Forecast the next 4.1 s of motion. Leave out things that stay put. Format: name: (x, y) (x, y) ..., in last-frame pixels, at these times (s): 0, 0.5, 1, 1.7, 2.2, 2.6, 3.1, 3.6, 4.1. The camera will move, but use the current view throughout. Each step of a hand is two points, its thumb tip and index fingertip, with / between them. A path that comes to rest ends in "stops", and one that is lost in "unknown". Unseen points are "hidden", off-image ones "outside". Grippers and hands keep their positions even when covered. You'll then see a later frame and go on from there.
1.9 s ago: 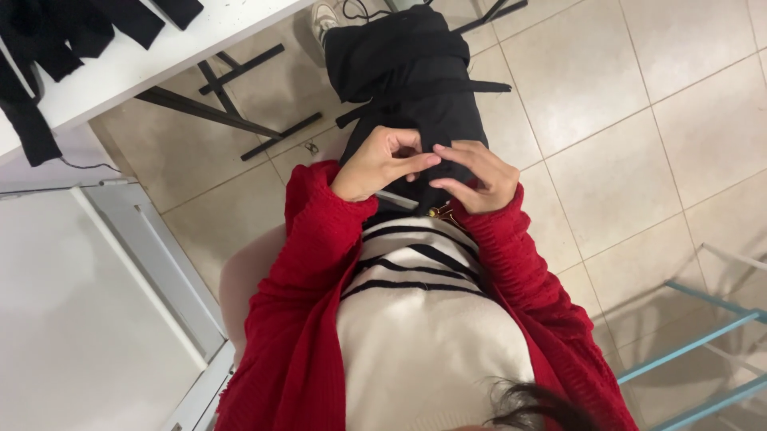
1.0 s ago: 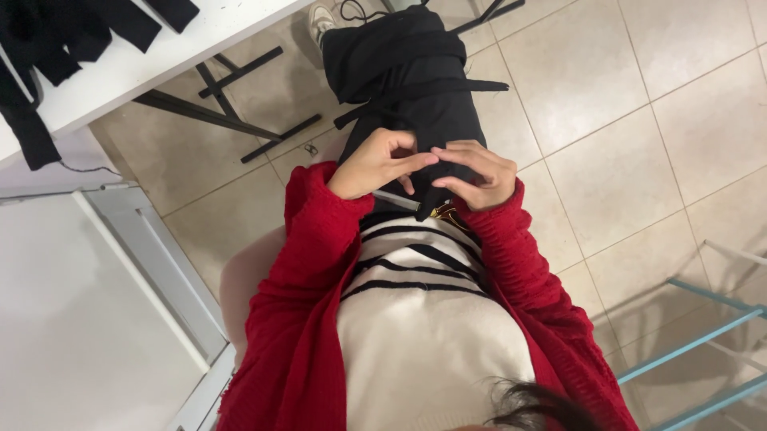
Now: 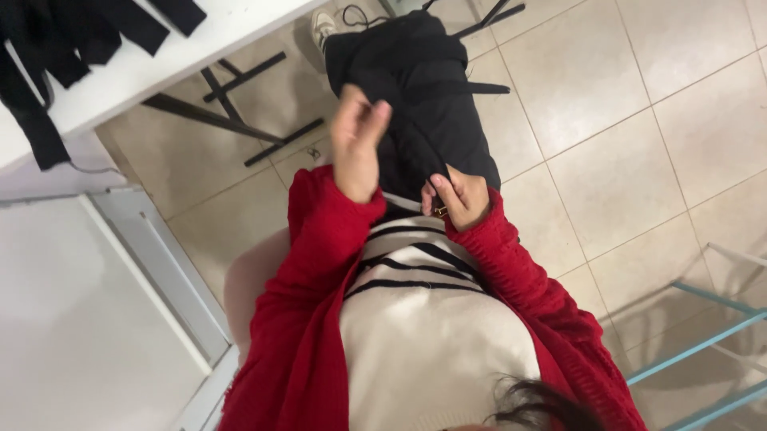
black fabric strap: (413, 144) (434, 158) (438, 167) (435, 163) (439, 152) (422, 138) (438, 142) (430, 146) (445, 143)
left hand: (380, 106)/(381, 112) (439, 149)/(419, 157) (437, 165)/(435, 169) (428, 164)/(433, 170) (442, 157)/(429, 164) (416, 122)/(404, 143) (439, 139)/(420, 150) (424, 124)/(407, 143) (439, 158)/(426, 164)
right hand: (432, 174)/(428, 198) (426, 181)/(441, 136) (435, 174)/(439, 155) (432, 178)/(437, 156) (434, 180)/(470, 157) (431, 169)/(424, 197) (432, 163)/(432, 164) (438, 170)/(432, 178) (432, 168)/(436, 146)

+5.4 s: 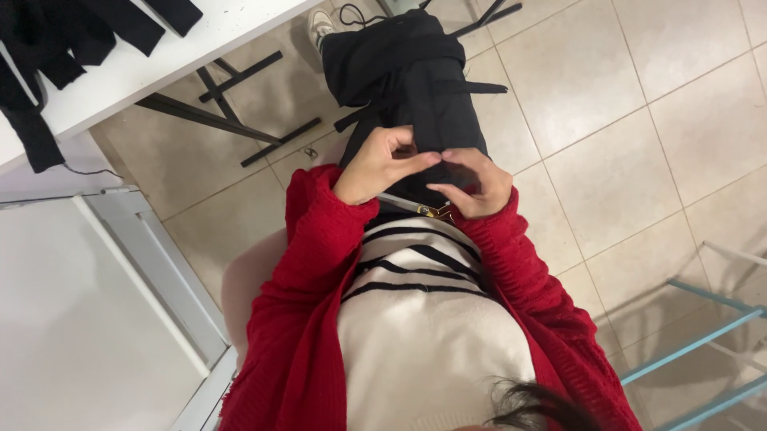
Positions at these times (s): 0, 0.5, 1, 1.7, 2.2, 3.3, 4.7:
black fabric strap: (428, 138) (427, 136) (423, 137) (421, 138) (427, 129) (422, 134) (422, 160)
left hand: (443, 156)/(432, 163) (430, 147)/(419, 152) (425, 146)/(429, 138) (412, 127)/(414, 118) (427, 140)/(428, 142) (418, 124)/(420, 117) (430, 167)/(409, 172)
right hand: (433, 182)/(445, 155) (439, 183)/(440, 169) (438, 169)/(450, 143) (433, 179)/(437, 182) (431, 155)/(431, 176) (432, 164)/(426, 183) (421, 177)/(426, 157)

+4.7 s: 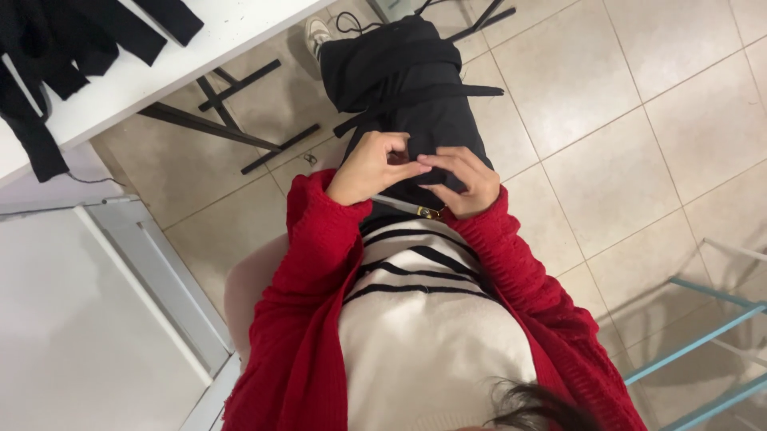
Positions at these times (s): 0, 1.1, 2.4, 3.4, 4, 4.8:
black fabric strap: (419, 162) (426, 162) (434, 162) (440, 256) (479, 209) (471, 190)
left hand: (427, 169)/(407, 173) (419, 170)/(420, 174) (437, 144)/(431, 148) (451, 309)/(443, 295) (465, 216)/(448, 245) (473, 211)/(452, 204)
right hand: (419, 179)/(423, 158) (429, 173)/(429, 164) (423, 171)/(425, 179) (548, 383)/(499, 367) (522, 297)/(497, 298) (475, 206)/(452, 196)

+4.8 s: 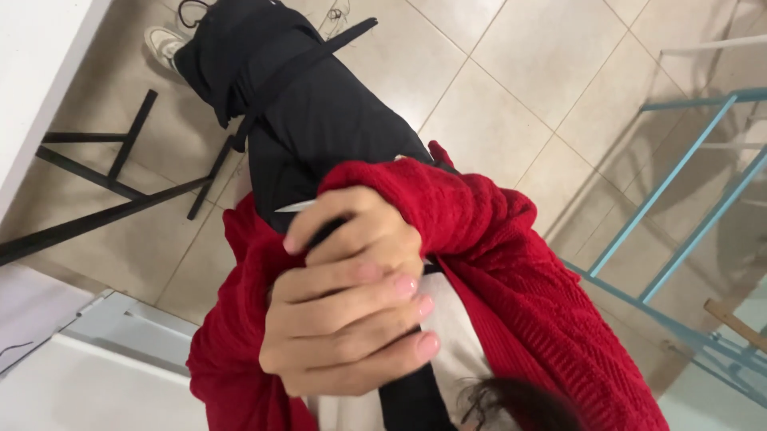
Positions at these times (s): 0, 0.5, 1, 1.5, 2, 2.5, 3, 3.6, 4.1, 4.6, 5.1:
black fabric strap: (330, 233) (345, 159) (331, 173) (329, 175) (334, 171) (329, 174) (329, 171) (336, 185) (341, 182) (337, 173) (337, 173)
left hand: (326, 275)/(305, 274) (344, 167)/(353, 182) (322, 173)/(332, 166) (317, 171)/(327, 164) (320, 172)/(328, 163) (326, 173)/(323, 164) (320, 169)/(320, 171) (326, 179)/(332, 175) (333, 177)/(338, 178) (328, 168)/(324, 166) (328, 168)/(319, 179)
right hand: (348, 242)/(329, 232) (366, 202)/(347, 167) (343, 166)/(346, 157) (352, 166)/(339, 163) (345, 162)/(346, 160) (337, 162)/(341, 157) (336, 159)/(340, 157) (338, 166)/(342, 164) (344, 167)/(348, 168) (349, 158)/(352, 160) (347, 162)/(350, 162)

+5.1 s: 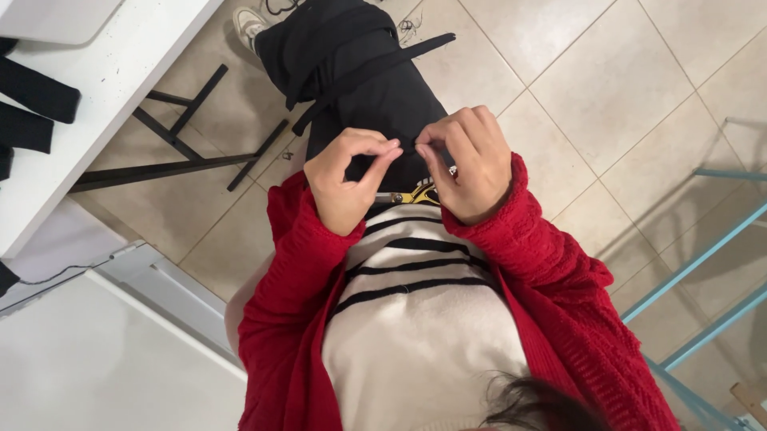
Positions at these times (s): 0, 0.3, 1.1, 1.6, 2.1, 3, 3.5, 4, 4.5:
black fabric strap: (406, 150) (408, 150) (409, 148) (402, 154) (411, 150) (393, 172) (391, 176) (389, 180) (387, 185)
metal safety pin: hidden hidden (419, 136) (427, 134) (434, 132) (434, 149) (437, 160) (440, 162) (441, 165)
left hand: (400, 142)/(391, 150) (404, 144)/(392, 154) (422, 158)/(412, 154) (409, 150)/(406, 157) (409, 167)/(396, 150) (418, 164)/(427, 165) (417, 167)/(425, 185) (414, 172)/(425, 187) (415, 176)/(422, 197)
right hand: (417, 142)/(419, 142) (422, 135)/(421, 138) (428, 133)/(426, 133) (409, 145)/(414, 142) (442, 126)/(445, 123) (448, 135)/(443, 135) (424, 180)/(414, 154) (420, 183)/(427, 169) (420, 187)/(428, 171)

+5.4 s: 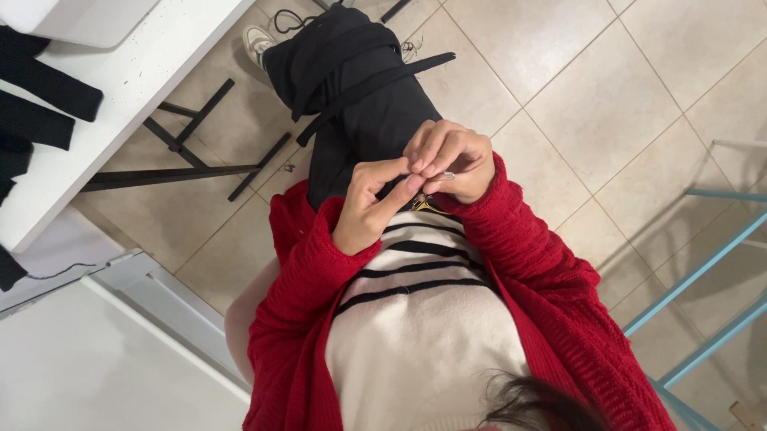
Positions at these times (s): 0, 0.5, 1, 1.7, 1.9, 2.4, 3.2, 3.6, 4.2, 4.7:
black fabric strap: (392, 186) (391, 186) (392, 187) (390, 194) (388, 201) (388, 206) (392, 222) stops
metal safety pin: (443, 176) (443, 175) (443, 174) (445, 178) (440, 184) (429, 179) (420, 182) stops
left hand: (418, 178)/(426, 197) (420, 177)/(430, 194) (421, 178)/(429, 197) (422, 181)/(425, 202) (421, 184)/(418, 204) (416, 184)/(427, 182) (425, 193)/(432, 205) (419, 189)/(428, 203) stops
right hand: (421, 192)/(429, 176) (420, 190)/(428, 178) (420, 188)/(428, 179) (419, 196)/(428, 183) (416, 200)/(425, 186) (439, 172)/(441, 169) (431, 174)/(426, 175) stops

